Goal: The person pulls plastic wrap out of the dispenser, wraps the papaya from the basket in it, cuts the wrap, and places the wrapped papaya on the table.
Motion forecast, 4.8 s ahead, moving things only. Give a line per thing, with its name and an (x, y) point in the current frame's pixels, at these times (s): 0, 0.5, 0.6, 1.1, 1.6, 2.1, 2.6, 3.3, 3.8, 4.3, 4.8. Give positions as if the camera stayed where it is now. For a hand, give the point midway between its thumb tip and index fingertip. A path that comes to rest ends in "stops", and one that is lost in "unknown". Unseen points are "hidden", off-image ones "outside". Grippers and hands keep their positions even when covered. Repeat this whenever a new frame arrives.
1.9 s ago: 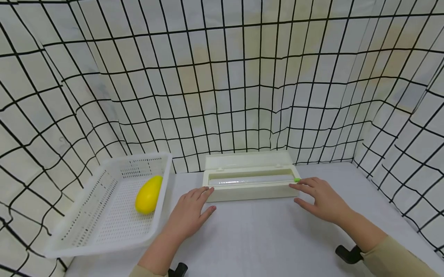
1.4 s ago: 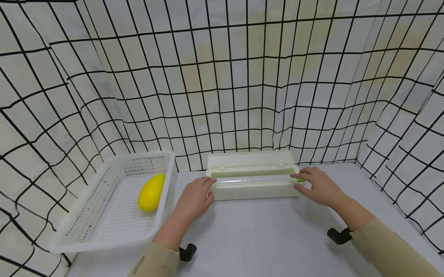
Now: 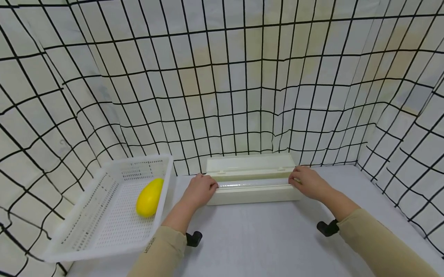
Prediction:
clear plastic wrap: (253, 184) (254, 184) (253, 184) (253, 182) (252, 179) (252, 177) (252, 174) (252, 172) (252, 170) (253, 169) (254, 166)
left hand: (209, 187) (210, 185) (209, 184) (208, 180) (206, 175) (204, 171) (203, 168) (202, 163) (201, 161) (200, 158) (200, 153)
right hand: (281, 182) (280, 178) (279, 179) (281, 176) (281, 171) (282, 166) (283, 162) (284, 158) (285, 153) (287, 150) (289, 145)

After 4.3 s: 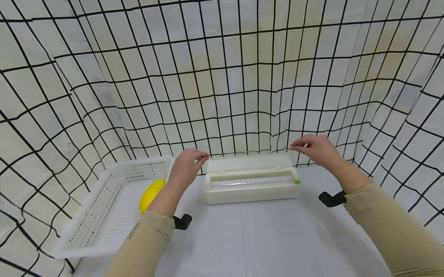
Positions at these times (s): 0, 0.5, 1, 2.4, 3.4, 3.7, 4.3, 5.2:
clear plastic wrap: (250, 167) (251, 164) (251, 161) (252, 161) (259, 192) (259, 204) (258, 222) (258, 227)
left hand: (200, 158) (200, 153) (199, 146) (195, 152) (196, 204) (198, 226) (205, 256) (210, 265)
right hand: (283, 149) (284, 144) (286, 138) (294, 139) (312, 192) (312, 219) (303, 252) (299, 263)

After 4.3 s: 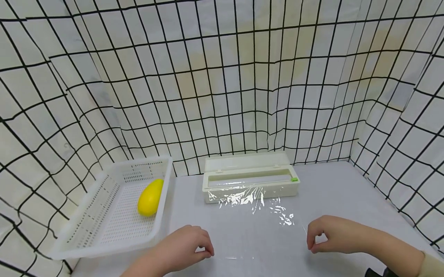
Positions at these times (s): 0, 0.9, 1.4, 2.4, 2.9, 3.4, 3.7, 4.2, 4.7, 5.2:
left hand: (203, 254) (209, 264) (205, 269) (203, 272) (198, 275) (194, 272) (193, 273) (188, 262) (185, 250) (174, 226)
right hand: (301, 249) (296, 259) (300, 261) (314, 260) (299, 253) (304, 262) (305, 263) (310, 264) (313, 264) (300, 236)

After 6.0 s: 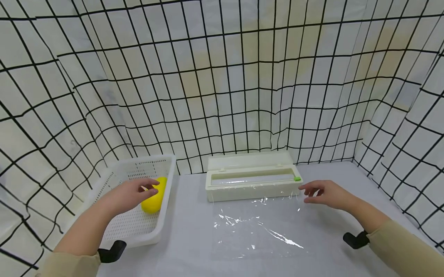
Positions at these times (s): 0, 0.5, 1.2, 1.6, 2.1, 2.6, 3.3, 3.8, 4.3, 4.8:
yellow papaya: (155, 197) (155, 197) (155, 197) (154, 193) (151, 194) (148, 192) (144, 180) (157, 173) (181, 177) (221, 197)
left hand: (152, 190) (144, 183) (143, 188) (148, 190) (144, 191) (140, 188) (135, 177) (147, 171) (170, 176) (208, 197)
right hand: (293, 195) (290, 178) (286, 177) stops

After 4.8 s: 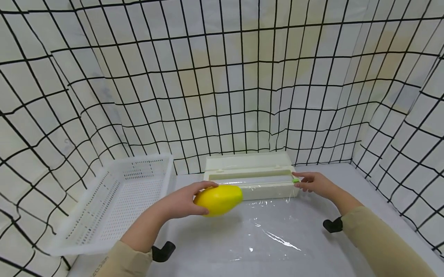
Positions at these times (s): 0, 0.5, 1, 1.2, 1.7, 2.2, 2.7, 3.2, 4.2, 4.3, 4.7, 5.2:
yellow papaya: (219, 199) (246, 212) (253, 215) stops
clear plastic wrap: (256, 225) (256, 225) (256, 225) (256, 225) (256, 225) (256, 225) (256, 225) (256, 225) (256, 225) (252, 234) (253, 232) (253, 226)
left hand: (206, 198) (230, 210) (240, 213) (240, 215) (239, 213) (237, 209) (225, 205) (212, 230) (203, 258) (203, 258) (204, 254) (201, 242)
right hand: (284, 179) (283, 179) (283, 178) (284, 178) (285, 178) (288, 176) (289, 185) (287, 217) (290, 256) (290, 257) (289, 255) (288, 249)

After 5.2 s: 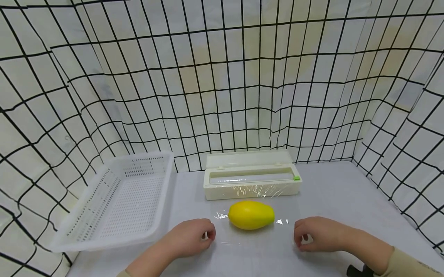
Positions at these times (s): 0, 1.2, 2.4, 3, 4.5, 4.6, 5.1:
clear plastic wrap: (254, 224) (254, 210) (254, 210) (257, 211) (259, 209) stops
left hand: (202, 239) (210, 213) (210, 204) (246, 211) (244, 213) (243, 213) (242, 206)
right hand: (289, 247) (283, 205) (279, 208) (280, 203) (285, 176) stops

